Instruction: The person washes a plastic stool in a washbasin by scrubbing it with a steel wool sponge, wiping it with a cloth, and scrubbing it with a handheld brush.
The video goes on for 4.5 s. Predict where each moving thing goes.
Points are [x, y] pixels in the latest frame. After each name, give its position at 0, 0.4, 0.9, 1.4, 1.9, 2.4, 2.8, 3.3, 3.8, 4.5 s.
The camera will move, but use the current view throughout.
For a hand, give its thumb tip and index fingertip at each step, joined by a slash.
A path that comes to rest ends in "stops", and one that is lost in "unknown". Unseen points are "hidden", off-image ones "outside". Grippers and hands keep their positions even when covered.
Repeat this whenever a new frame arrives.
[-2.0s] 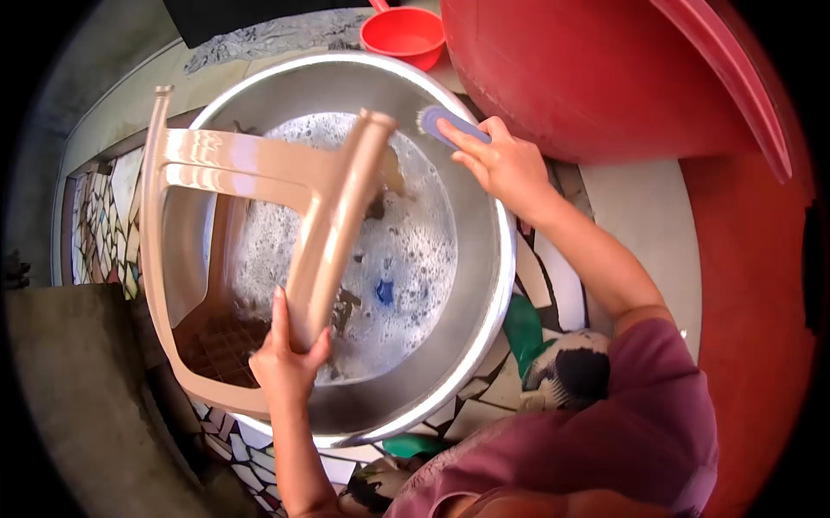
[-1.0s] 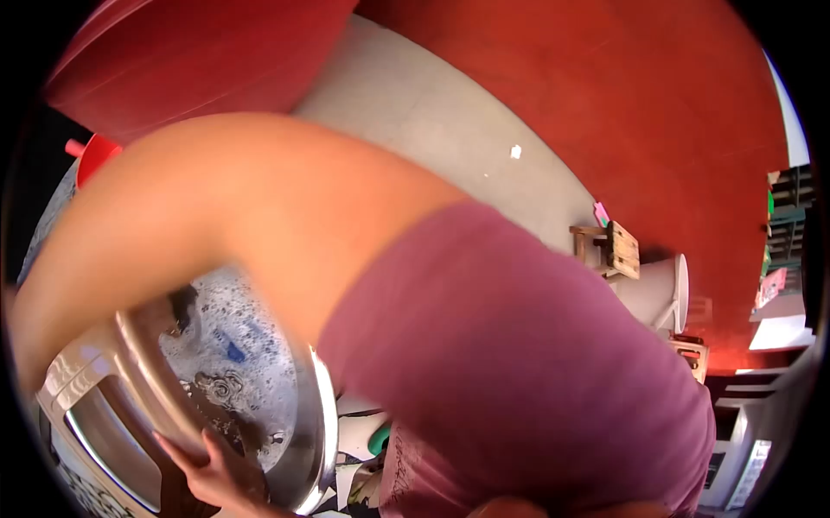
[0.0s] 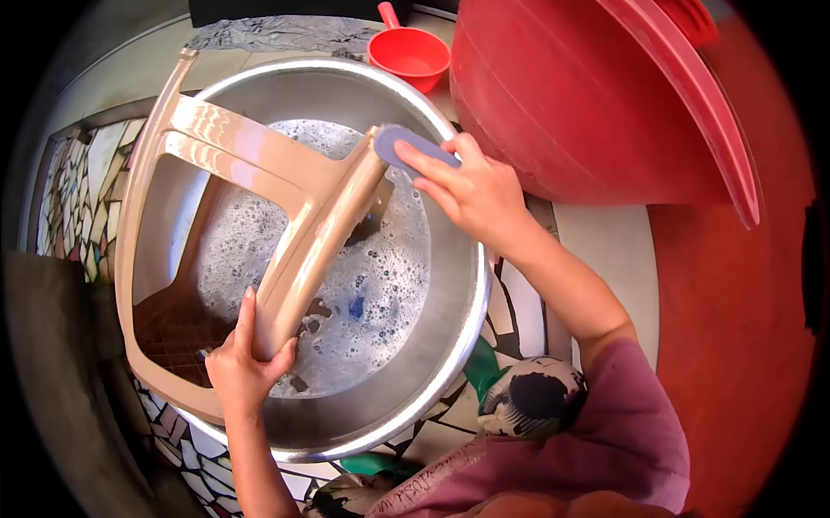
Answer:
beige plastic stool: [223, 246] [227, 262] [232, 255] [239, 257] [222, 264] [203, 313] [183, 364] [182, 339] [151, 405] [167, 341]
purple handheld scrub brush: [425, 155] [422, 173] [372, 221] [427, 180] [320, 292] [263, 366] [244, 413] [190, 412] [162, 394] [170, 396]
left hand: [289, 346]/[249, 289] [292, 351]/[253, 298] [293, 349]/[256, 292] [305, 349]/[270, 296] [297, 348]/[246, 303] [174, 404]/[154, 370] [156, 408]/[140, 375] [138, 353]/[130, 327] [155, 425]/[143, 393] [152, 379]/[131, 365]
right hand: [428, 186]/[407, 154] [412, 201]/[381, 174] [388, 240]/[363, 207] [411, 211]/[394, 171] [336, 300]/[307, 288] [283, 361]/[243, 358] [268, 417]/[231, 420] [211, 416]/[179, 416] [172, 402]/[137, 376] [178, 372]/[189, 361]

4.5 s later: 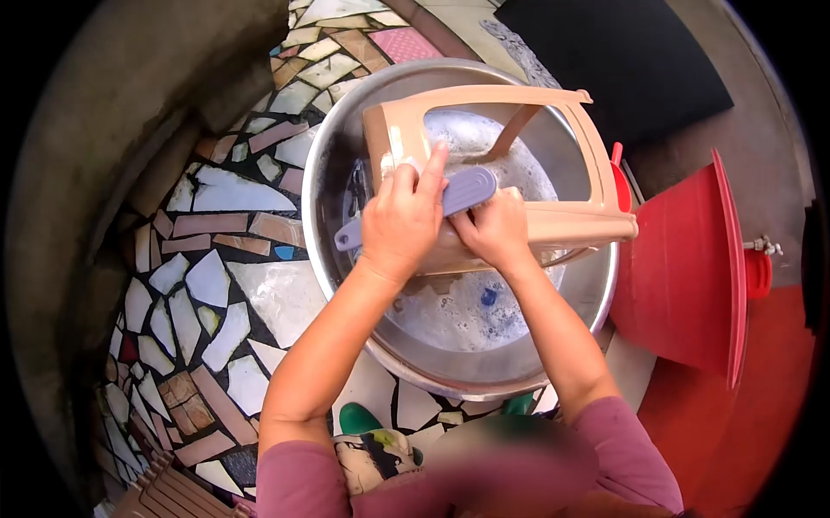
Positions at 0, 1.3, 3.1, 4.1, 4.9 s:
beige plastic stool: [486, 181] [472, 197] [489, 204] [474, 201] [490, 211]
purple handheld scrub brush: [421, 207] [370, 215] [373, 156] [373, 273] [408, 244]
left hand: [428, 178]/[421, 145] [401, 240]/[421, 207] [405, 153]/[398, 107] [392, 293]/[421, 275] [420, 253]/[449, 232]
right hand: [450, 204]/[463, 209] [474, 228]/[478, 235] [430, 83]/[434, 53] [496, 251]/[516, 258] [507, 228]/[510, 234]

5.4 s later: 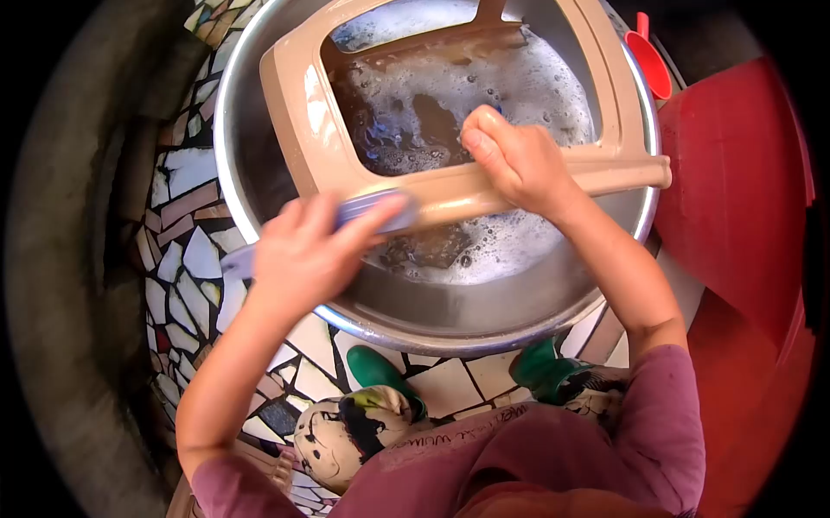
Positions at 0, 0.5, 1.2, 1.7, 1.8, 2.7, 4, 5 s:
beige plastic stool: [454, 110] [485, 115] [534, 113] [562, 110] [563, 108] [544, 82] [566, 99] [556, 95]
purple handheld scrub brush: [335, 229] [412, 193] [555, 172] [514, 195] [561, 193] [580, 135] [681, 211] [655, 157]
left hand: [366, 234]/[395, 195] [440, 218]/[479, 178] [574, 184]/[595, 149] [520, 210]/[557, 171] [568, 206]/[604, 178] [596, 152]/[628, 133] [556, 211]/[598, 124] [575, 168]/[596, 87]
right hand: [465, 137]/[470, 138] [486, 148]/[489, 134] [661, 157]/[638, 170] [661, 155]/[641, 168] [661, 152]/[639, 164] [651, 154]/[634, 169] [688, 201]/[701, 165] [646, 147]/[669, 124]

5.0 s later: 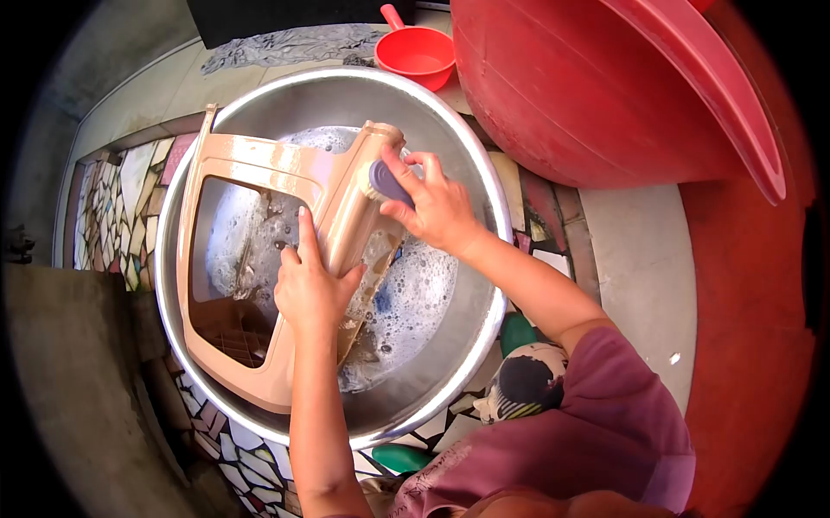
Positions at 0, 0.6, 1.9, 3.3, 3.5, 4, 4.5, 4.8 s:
beige plastic stool: [279, 259] [273, 259] [276, 260] [282, 273] [298, 260] [285, 292] [264, 293] [262, 293]
purple handheld scrub brush: [405, 194] [408, 187] [410, 161] [367, 212] [368, 288] [373, 163] [183, 194] [192, 194]
left hand: [355, 273]/[301, 211] [346, 273]/[292, 208] [360, 279]/[310, 218] [322, 305]/[298, 321] [291, 302]/[296, 330] [179, 319]/[203, 311] [171, 312]/[210, 325] [177, 308]/[214, 319]
right hand: [390, 194]/[386, 150] [397, 199]/[387, 160] [388, 176]/[365, 143] [356, 234]/[329, 209] [349, 314]/[318, 313] [363, 184]/[347, 147] [182, 223]/[153, 219] [190, 221]/[166, 217]

